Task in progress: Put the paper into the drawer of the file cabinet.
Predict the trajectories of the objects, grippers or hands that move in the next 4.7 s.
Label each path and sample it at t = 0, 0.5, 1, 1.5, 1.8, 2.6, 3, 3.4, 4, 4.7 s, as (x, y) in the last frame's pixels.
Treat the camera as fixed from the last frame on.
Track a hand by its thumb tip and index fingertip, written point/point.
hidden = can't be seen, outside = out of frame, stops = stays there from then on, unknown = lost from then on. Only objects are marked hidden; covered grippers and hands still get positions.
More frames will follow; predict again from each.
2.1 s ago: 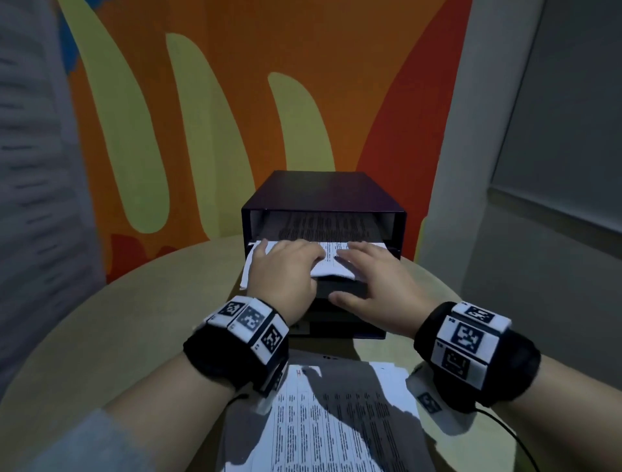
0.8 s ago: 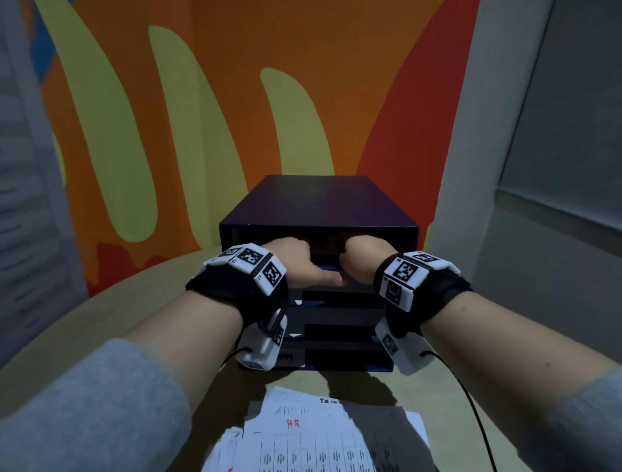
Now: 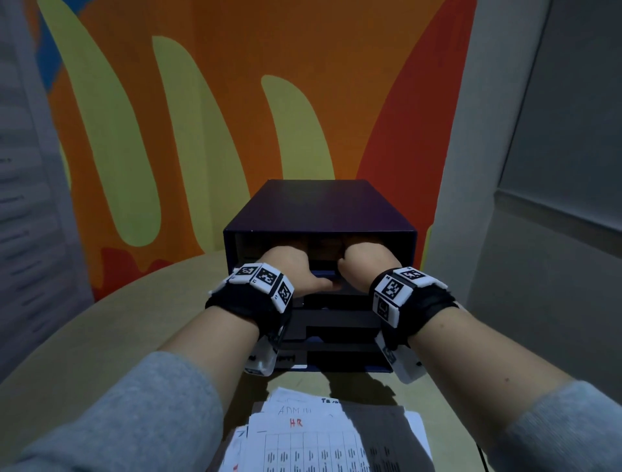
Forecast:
printed sheet marked HR in red: (328, 453) (328, 453) (328, 453) outside (318, 470) outside (325, 467) (327, 460) (328, 417) (317, 384)
left hand: (339, 282)/(297, 283) (325, 298)/(302, 270) outside/(284, 394) (280, 470)/(280, 426) (262, 411)/(252, 427) (265, 408)/(264, 395) (258, 411)/(267, 413) (260, 415)/(275, 410) (266, 430)/(271, 436) (251, 401)/(252, 392)
right hand: (344, 258)/(352, 270) (357, 283)/(357, 278) (388, 420)/(389, 414) outside/(380, 405) (375, 460)/(380, 408) (375, 403)/(384, 406) (394, 398)/(394, 390) (392, 394)/(396, 399) (389, 385)/(382, 382) (370, 382)/(374, 380)

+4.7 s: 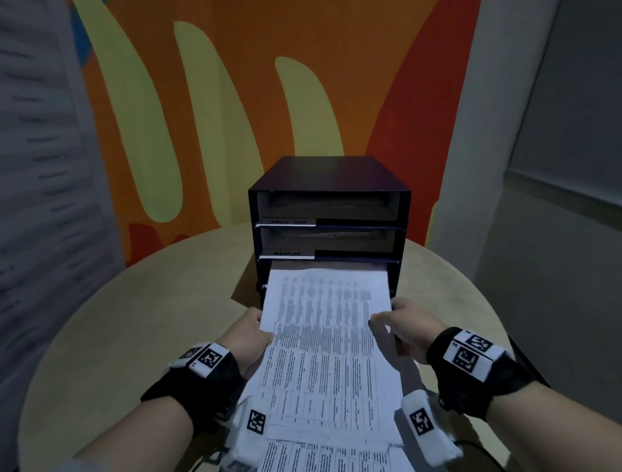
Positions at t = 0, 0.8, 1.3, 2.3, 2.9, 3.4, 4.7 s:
printed sheet marked HR in red: (326, 341) (326, 291) (327, 283) hidden hidden hidden hidden
printed sheet with faint pencil heading: (326, 459) (326, 459) (326, 459) (326, 459) (326, 459) (326, 459) (336, 401)
left hand: (271, 332)/(272, 325) (293, 326)/(315, 291) (298, 297)/(315, 283) (335, 294)/(318, 283) (330, 299)/(313, 294) (337, 304)/(314, 295) (292, 331)/(293, 306)
right hand: (369, 318)/(373, 319) (370, 283)/(374, 281) (337, 311)/(339, 292) (340, 280)/(343, 283) (338, 276)/(340, 281) (343, 282)/(348, 287) (371, 338)/(372, 318)

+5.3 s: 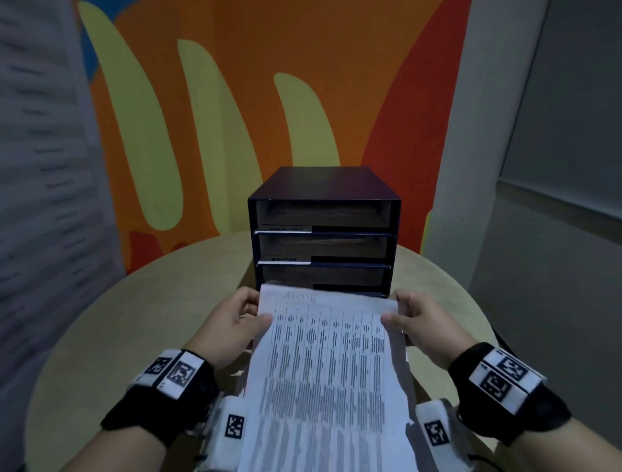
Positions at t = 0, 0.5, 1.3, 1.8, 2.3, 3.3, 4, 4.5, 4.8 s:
printed sheet with faint pencil heading: (326, 389) (325, 355) (334, 345) (332, 340) (338, 339) (331, 268) (330, 261) (330, 255) hidden
left hand: (268, 313)/(271, 308) (263, 331)/(271, 316) (277, 365)/(271, 336) (276, 364)/(272, 338) (285, 360)/(276, 338) (289, 267)/(290, 249) (307, 264)/(316, 264) (319, 258)/(323, 255) (334, 253)/(317, 268)
right hand: (382, 315)/(380, 317) (381, 332)/(369, 322) (384, 323)/(386, 320) (380, 340)/(375, 343) (388, 331)/(387, 335) (379, 285)/(379, 271) (351, 275)/(353, 267) (347, 267)/(336, 250) (341, 258)/(342, 263)

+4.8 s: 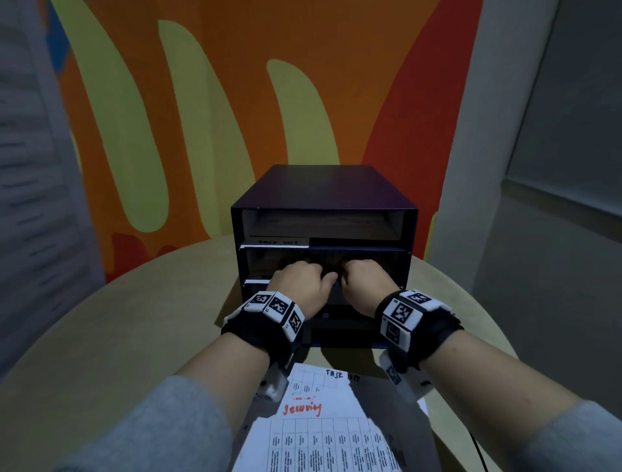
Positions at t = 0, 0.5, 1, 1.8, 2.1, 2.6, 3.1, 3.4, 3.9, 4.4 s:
printed sheet marked Security in red: (324, 450) (324, 450) (324, 450) (324, 450) (324, 450) (324, 450) (328, 455) (316, 441) (320, 440) (330, 418)
left hand: (335, 271)/(316, 288) (326, 269)/(308, 291) (327, 272)/(311, 286) (306, 300)/(312, 280) (288, 414)/(284, 360) outside/(273, 405) (258, 383)/(248, 402) (244, 358)/(244, 374) (237, 382)/(221, 383) (246, 414)/(258, 395)
right hand: (344, 275)/(345, 280) (343, 271)/(346, 277) (342, 271)/(346, 281) (358, 294)/(354, 283) (354, 354)/(351, 337) (352, 466)/(353, 397) (374, 406)/(379, 376) (386, 386)/(386, 386) (381, 427)/(379, 391) (383, 398)/(393, 380)

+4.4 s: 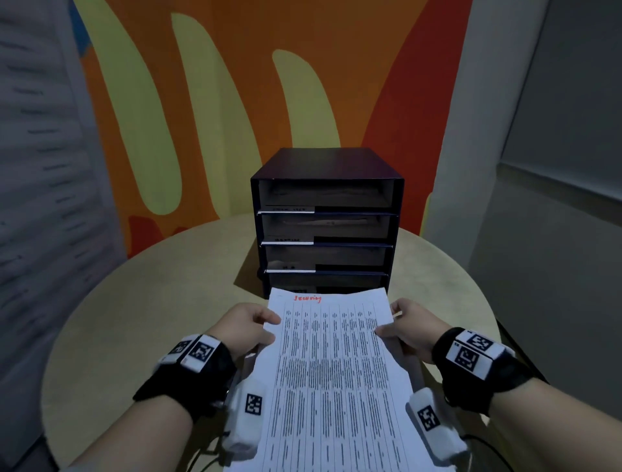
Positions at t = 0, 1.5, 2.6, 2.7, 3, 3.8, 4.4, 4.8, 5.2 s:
printed sheet marked Security in red: (332, 375) (340, 309) (346, 292) (343, 292) hidden hidden hidden hidden hidden
left hand: (266, 341)/(275, 328) (316, 321)/(307, 295) (313, 293)/(317, 296) (317, 297)/(313, 300) (332, 302)/(322, 294) (336, 291)/(310, 300) (327, 289)/(308, 295) (299, 325)/(292, 319) (299, 375)/(296, 337)
right hand: (375, 331)/(384, 319) (367, 297)/(369, 294) (365, 289)/(372, 288) (360, 285)/(362, 287) (335, 298)/(341, 300) (351, 302)/(352, 300) (358, 300)/(357, 298) (371, 295)/(366, 303) (367, 372)/(362, 344)

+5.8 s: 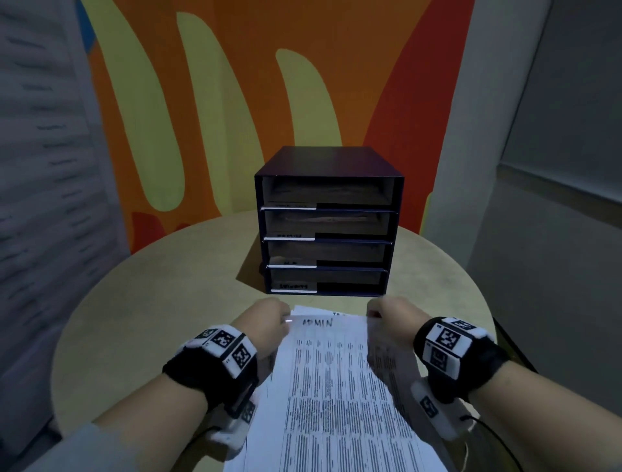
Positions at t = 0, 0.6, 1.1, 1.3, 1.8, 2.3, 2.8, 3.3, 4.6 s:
printed sheet marked ADMIN in black: (332, 404) (331, 334) (325, 342) (329, 347) (326, 320) (329, 271) (332, 256) (325, 246) hidden
left hand: (283, 319)/(278, 331) (265, 273)/(272, 282) (259, 287)/(266, 299) (270, 317)/(277, 327) (274, 294)/(275, 296) (273, 273)/(267, 245) (328, 296)/(322, 267) (320, 278)/(327, 268) (320, 231)/(313, 243)
right hand: (372, 324)/(376, 325) (381, 281)/(371, 275) (376, 306)/(367, 309) (377, 314)/(366, 317) (370, 306)/(374, 291) (368, 267)/(374, 258) (369, 269)/(382, 250) (364, 262)/(374, 246) (352, 233)/(352, 238)

